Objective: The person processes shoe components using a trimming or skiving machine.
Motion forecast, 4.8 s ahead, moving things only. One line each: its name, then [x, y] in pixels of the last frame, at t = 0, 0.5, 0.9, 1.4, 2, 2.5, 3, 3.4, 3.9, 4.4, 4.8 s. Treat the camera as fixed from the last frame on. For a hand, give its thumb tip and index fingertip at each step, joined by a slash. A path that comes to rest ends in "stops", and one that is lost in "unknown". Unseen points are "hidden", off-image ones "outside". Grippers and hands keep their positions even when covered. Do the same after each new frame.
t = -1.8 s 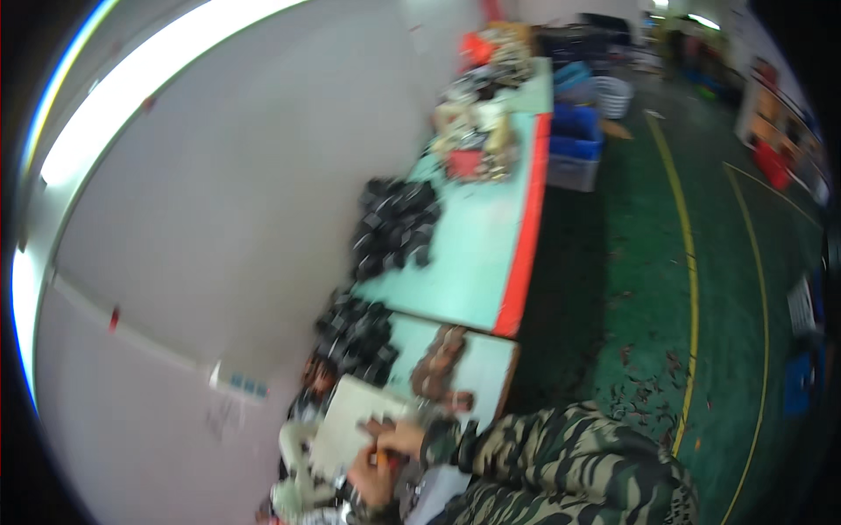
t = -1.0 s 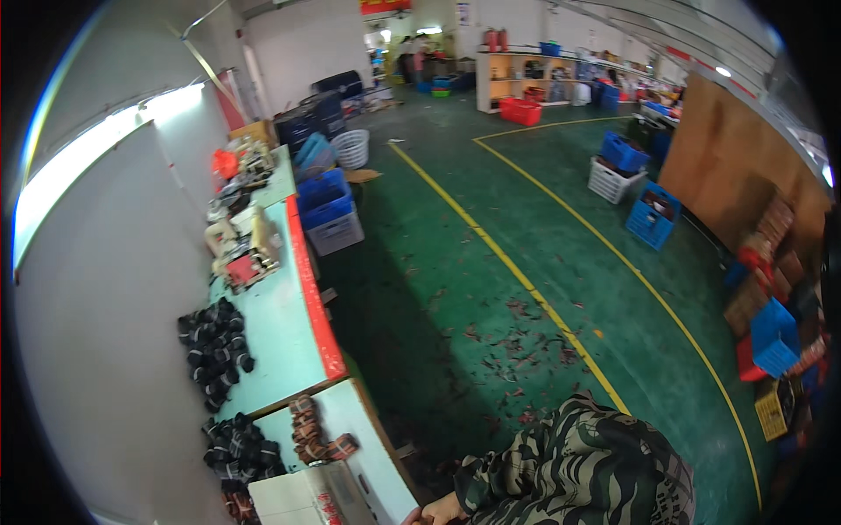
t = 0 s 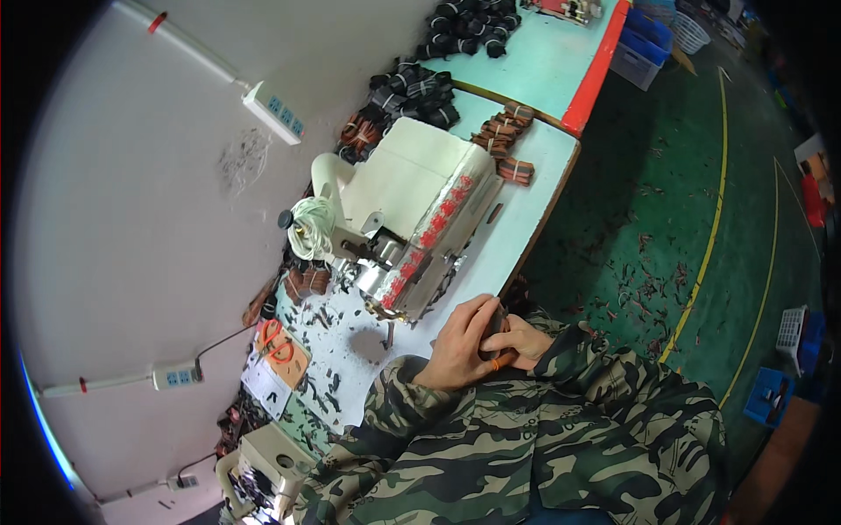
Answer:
bundle of brown leather pieces: [495, 328] [467, 333] [463, 321] [458, 307] [463, 327] [537, 261] [530, 190] [535, 153] stops
left hand: [504, 355]/[495, 299] [492, 341]/[464, 303] [468, 334]/[459, 325] [371, 335]/[369, 335] [475, 330]/[460, 283] [497, 309]/[495, 312] [515, 251]/[507, 235] [782, 163]/[794, 134] [785, 176]/[790, 189] [593, 193]/[592, 176] [495, 310]/[485, 303]
right hand: [486, 346]/[470, 326] [468, 353]/[470, 332] [485, 371]/[470, 350] [464, 325]/[459, 302] [470, 315]/[457, 303] [526, 296]/[522, 292] [521, 217]/[522, 206] [556, 217]/[560, 204] [561, 291]/[557, 288] [638, 195]/[637, 183] [703, 268]/[693, 212]

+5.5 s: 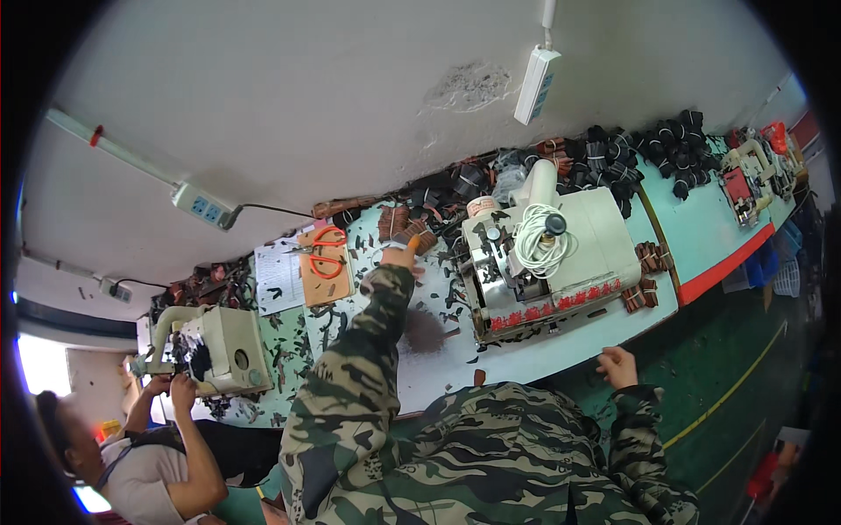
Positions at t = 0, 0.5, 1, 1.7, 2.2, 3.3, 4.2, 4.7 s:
thick stack of brown leather pieces: [419, 236] [453, 327] [591, 397] [541, 431] [493, 388] [408, 325] [411, 309] [412, 307]
thin rubber band: hidden hidden [570, 394] [491, 383] hidden hidden hidden hidden
left hand: [412, 244]/[412, 256] [449, 327]/[444, 336] [559, 403]/[558, 394] [480, 356]/[477, 353] [434, 322]/[428, 314] [394, 456]/[385, 448] [413, 335]/[404, 319] [409, 336]/[402, 323]
right hand: [601, 357]/[603, 350] [553, 375]/[554, 367] [580, 391]/[565, 383] [534, 418]/[529, 416] [495, 386]/[499, 366] [420, 345]/[407, 313] [431, 332]/[429, 315] [425, 335]/[425, 321]

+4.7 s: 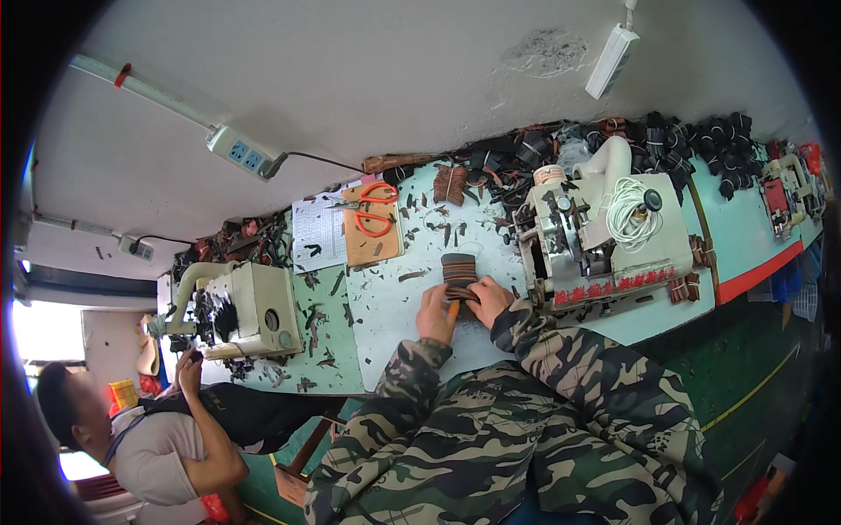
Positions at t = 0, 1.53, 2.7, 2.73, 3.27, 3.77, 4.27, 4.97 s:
small stack of brown leather pieces: hidden [612, 305] [663, 285] [663, 284] [647, 261] [601, 249] [597, 226] [602, 227]
left hand: [452, 304]/[446, 290] [618, 316]/[606, 313] [655, 276]/[649, 282] [655, 277]/[650, 282] [642, 268]/[637, 268] [596, 246]/[588, 244] [599, 221]/[600, 223] [595, 228]/[593, 220]
right hand: [468, 304]/[469, 290] [620, 335]/[618, 320] [673, 289]/[679, 274] [673, 287]/[680, 273] [660, 273]/[657, 266] [614, 266]/[610, 262] [627, 228]/[626, 221] [615, 229]/[619, 221]

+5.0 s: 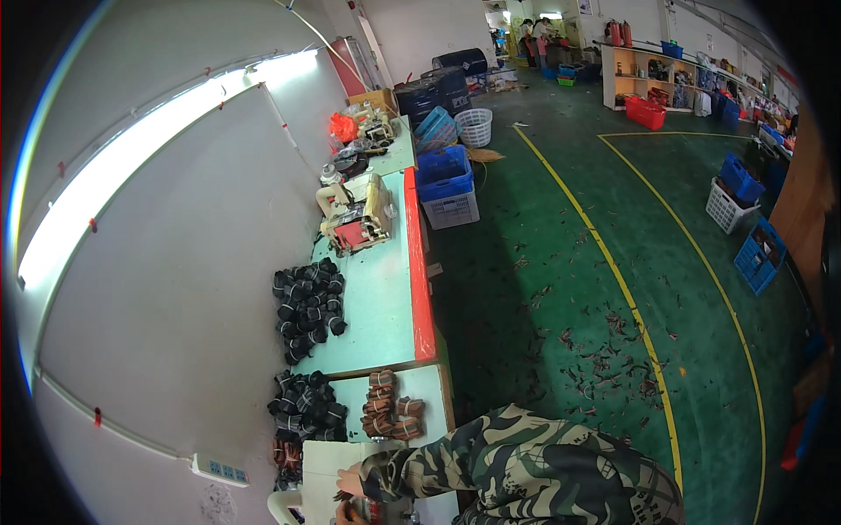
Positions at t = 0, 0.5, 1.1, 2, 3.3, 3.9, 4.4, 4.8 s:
small stack of brown leather pieces: [350, 499] [344, 493] [347, 484] [369, 491] [371, 505] [344, 484] [355, 492] [357, 491]
left hand: [347, 509]/[343, 505] [329, 500]/[324, 494] [356, 499]/[345, 496] outside [369, 513]/[374, 512] outside [364, 507]/[327, 496] [344, 498]/[342, 489]
right hand: [352, 486]/[347, 480] [349, 502]/[346, 504] [353, 491]/[355, 495] [376, 498]/[369, 491] [379, 521]/[369, 509] [354, 487]/[348, 478] [370, 493]/[354, 484] [363, 496]/[348, 486]

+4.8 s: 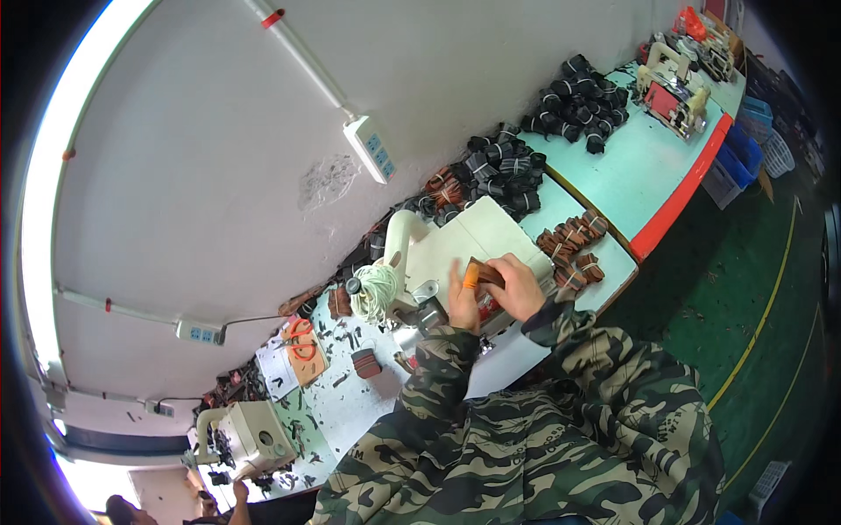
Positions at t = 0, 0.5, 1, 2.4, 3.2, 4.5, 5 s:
small stack of brown leather pieces: [485, 276] [415, 361] [438, 366] [447, 357] [437, 356] stops
left hand: [466, 269]/[469, 260] [416, 369]/[419, 367] [447, 365]/[450, 362] [450, 368]/[445, 346] [443, 366]/[434, 354] [414, 345]/[432, 338] [419, 344]/[446, 338]
right hand: [488, 285]/[488, 265] [504, 339]/[510, 329] [508, 335]/[515, 329] [446, 353]/[444, 338] [437, 358]/[435, 341] [439, 344]/[439, 338] [440, 345]/[441, 337]

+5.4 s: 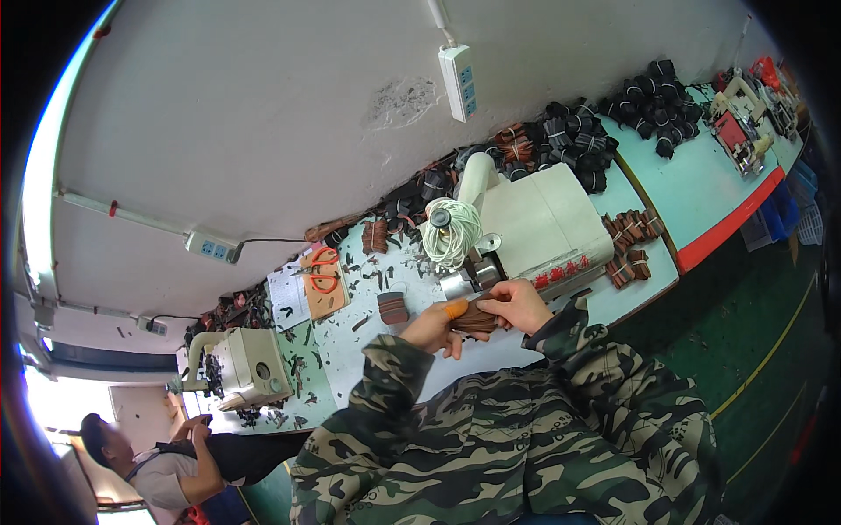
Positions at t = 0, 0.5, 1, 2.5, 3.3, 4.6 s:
small stack of brown leather pieces: [476, 318] [459, 304] [458, 301] [451, 304] [452, 304] [460, 310]
left hand: [460, 297]/[480, 314] [454, 287]/[464, 299] [445, 290]/[456, 299] [448, 287]/[458, 295] [445, 287]/[453, 295] [459, 288]/[464, 295]
right hand: [480, 306]/[486, 308] [497, 283]/[497, 273] [504, 283]/[501, 276] [501, 286]/[499, 274] [506, 286]/[503, 277] [497, 288]/[493, 278]

